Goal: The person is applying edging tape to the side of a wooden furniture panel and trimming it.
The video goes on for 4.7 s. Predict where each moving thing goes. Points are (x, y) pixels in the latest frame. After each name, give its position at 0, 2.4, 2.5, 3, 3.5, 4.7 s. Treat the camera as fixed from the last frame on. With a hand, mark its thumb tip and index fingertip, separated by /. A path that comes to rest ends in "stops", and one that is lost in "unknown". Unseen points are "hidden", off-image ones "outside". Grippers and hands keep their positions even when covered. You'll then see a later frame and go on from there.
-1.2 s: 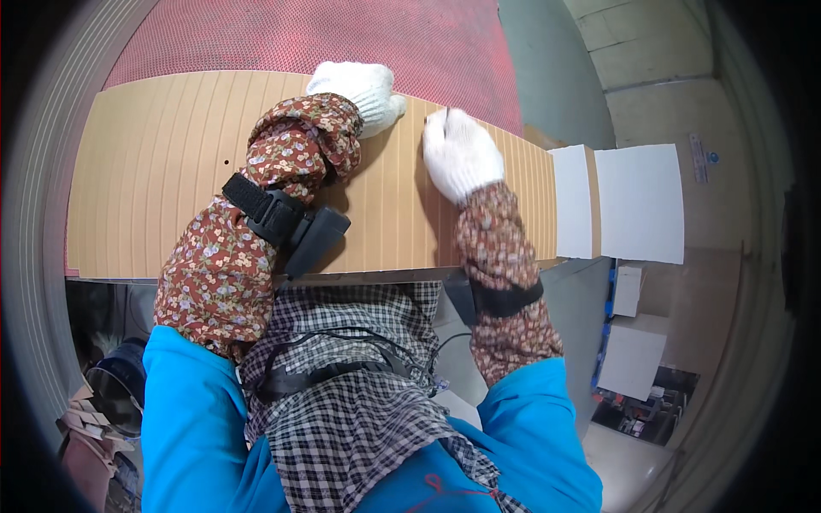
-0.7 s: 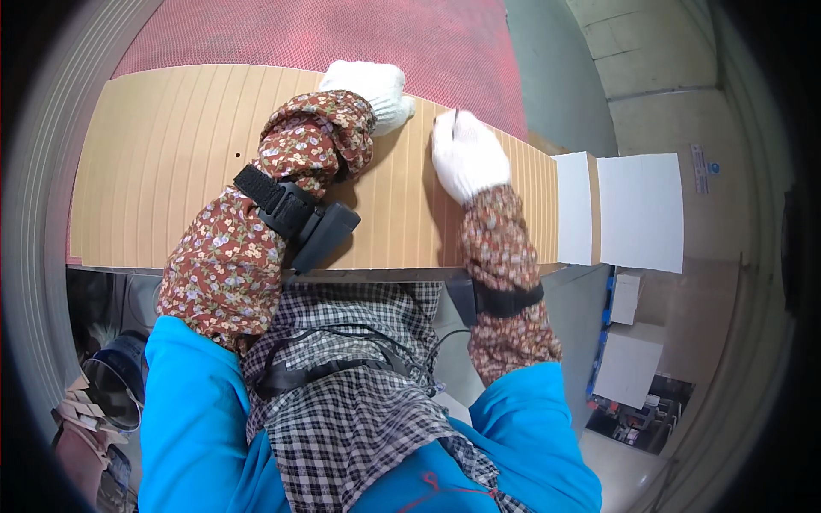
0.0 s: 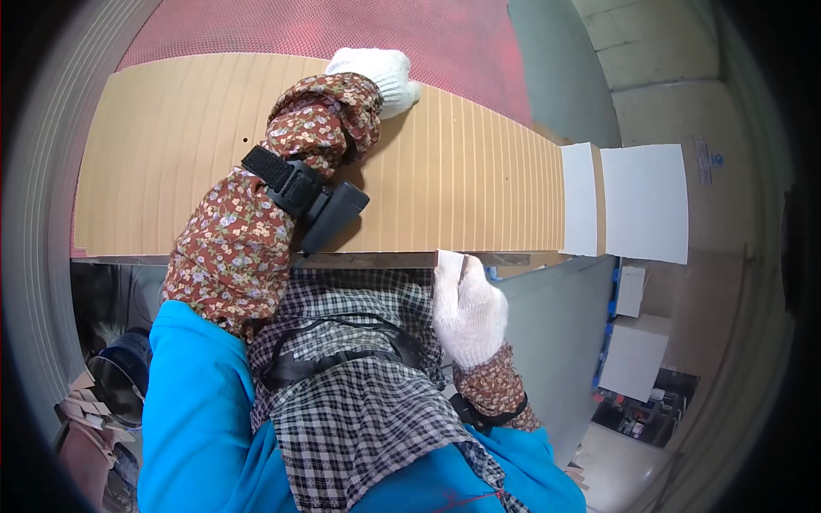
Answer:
grooved wooden panel: (400, 171) (411, 165) (412, 165) (409, 153) (425, 163) (422, 176)
small folded piece of sandpaper: (450, 262) (611, 274) (614, 265) (628, 259) (614, 253) (618, 286)
left hand: (411, 88)/(387, 86) (511, 89)/(475, 65) (448, 58)/(403, 26) (148, 132)/(100, 126) (171, 137)/(111, 138) (167, 112)/(121, 116)
right hand: (439, 270)/(446, 260) (616, 274)/(613, 273) (617, 265)/(619, 261) (633, 259)/(629, 256) (621, 252)/(608, 251) (621, 283)/(608, 280)

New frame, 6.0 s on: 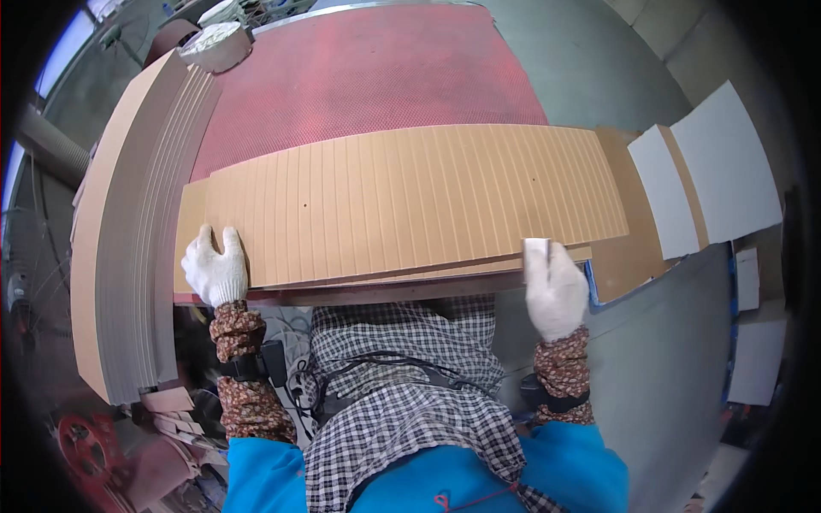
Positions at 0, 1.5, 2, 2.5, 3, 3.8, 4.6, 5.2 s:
grooved wooden panel: (423, 198) (455, 195) stops
small folded piece of sandpaper: (536, 249) (484, 240) (482, 230) (440, 102) (435, 127) (520, 206) (475, 159) (440, 127)
left hand: (228, 231)/(204, 228) (272, 215)/(245, 196) (275, 209)/(246, 188) (257, 198)/(231, 175) (269, 195)/(247, 176) (359, 193)/(317, 174) (332, 190)/(311, 167) (282, 221)/(255, 202)
right hand: (536, 245)/(536, 256) (481, 240)/(492, 251) (481, 239)/(485, 230) (435, 105)/(450, 110) (431, 127)/(447, 139) (525, 233)/(532, 221) (503, 151)/(506, 161) (438, 126)/(451, 136)

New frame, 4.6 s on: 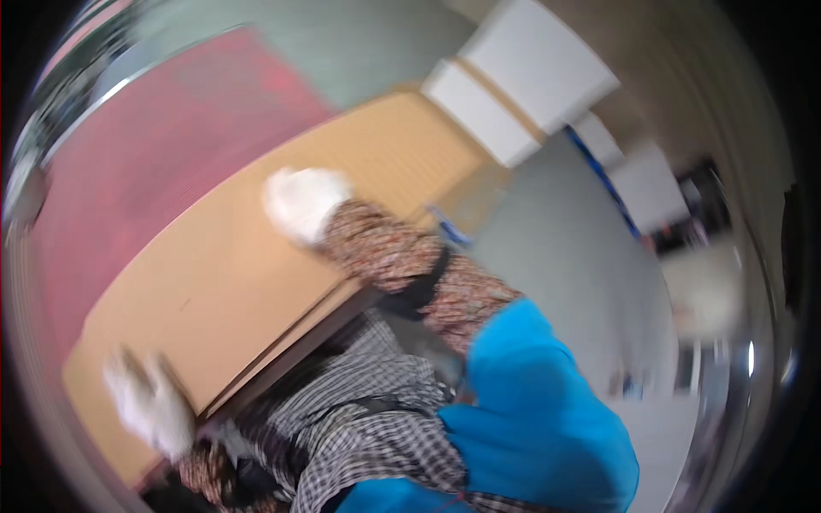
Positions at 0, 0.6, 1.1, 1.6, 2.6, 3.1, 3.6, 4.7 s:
small folded piece of sandpaper: (253, 225) (201, 207) (307, 339) (297, 345) (193, 207) (294, 345) (283, 357) (201, 248)
left hand: (145, 362)/(115, 351) (137, 410)/(109, 406) (142, 411)/(113, 410) (140, 409)/(112, 405) stops
right hand: (280, 194)/(293, 198) (195, 212)/(219, 206) (307, 349)/(313, 338) (300, 354)/(296, 340) (194, 222)/(202, 205) (295, 353)/(293, 341) (285, 366)/(283, 350) (200, 262)/(219, 250)

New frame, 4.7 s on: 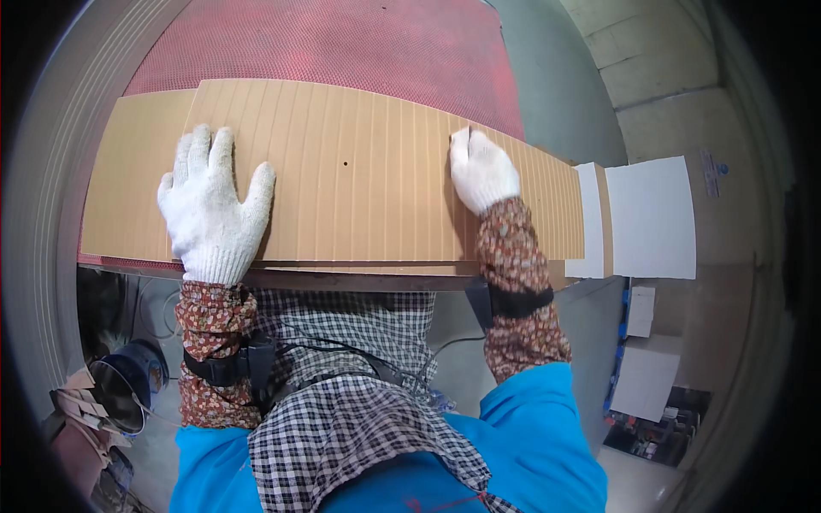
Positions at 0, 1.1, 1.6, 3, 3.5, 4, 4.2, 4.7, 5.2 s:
small folded piece of sandpaper: (460, 133) (446, 245) (440, 92) (428, 267) (425, 243) (422, 95) (421, 79) (427, 190) (417, 267)
right hand: (458, 141)/(465, 149) (442, 253)/(446, 239) (440, 99)/(446, 103) (424, 271)/(429, 268) (421, 247)/(426, 242) (415, 101)/(427, 107) (418, 80)/(423, 91) (422, 199)/(432, 200) (414, 280)/(420, 258)

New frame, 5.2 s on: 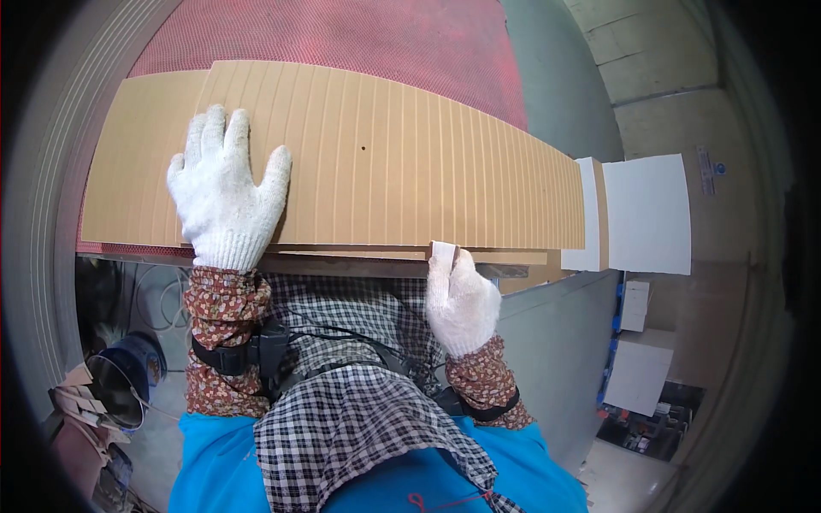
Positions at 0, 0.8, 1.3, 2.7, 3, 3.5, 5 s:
small folded piece of sandpaper: (443, 251) (430, 86) (436, 106) (415, 183) (415, 78) (424, 103) (419, 74)
right hand: (440, 264)/(445, 243) (425, 94)/(437, 97) (433, 116)/(441, 118) (414, 197)/(418, 188) (412, 84)/(420, 92) (423, 117)/(430, 116) (418, 81)/(422, 89)

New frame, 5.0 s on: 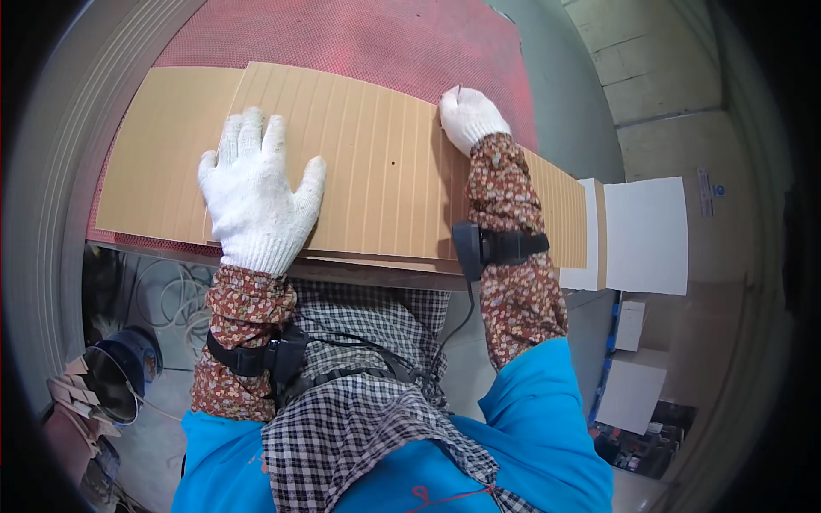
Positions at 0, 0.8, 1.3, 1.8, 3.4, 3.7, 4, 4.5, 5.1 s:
small folded piece of sandpaper: (452, 94) (439, 266) (430, 220) (426, 80) (415, 248) (419, 130) (419, 73) (419, 148) (453, 262)
left hand: (305, 162)/(271, 119) (303, 167)/(270, 124) (298, 162)/(266, 119) (292, 155)/(261, 112) (296, 165)/(264, 125) (296, 156)/(264, 114) (296, 157)/(264, 113) (300, 158)/(267, 120) (321, 170)/(285, 121)
right hand: (452, 101)/(452, 108) (433, 272)/(442, 265) (429, 233)/(434, 215) (429, 95)/(433, 97) (410, 259)/(418, 242) (418, 140)/(421, 144) (421, 88)/(423, 92) (415, 166)/(427, 163) (449, 268)/(461, 289)

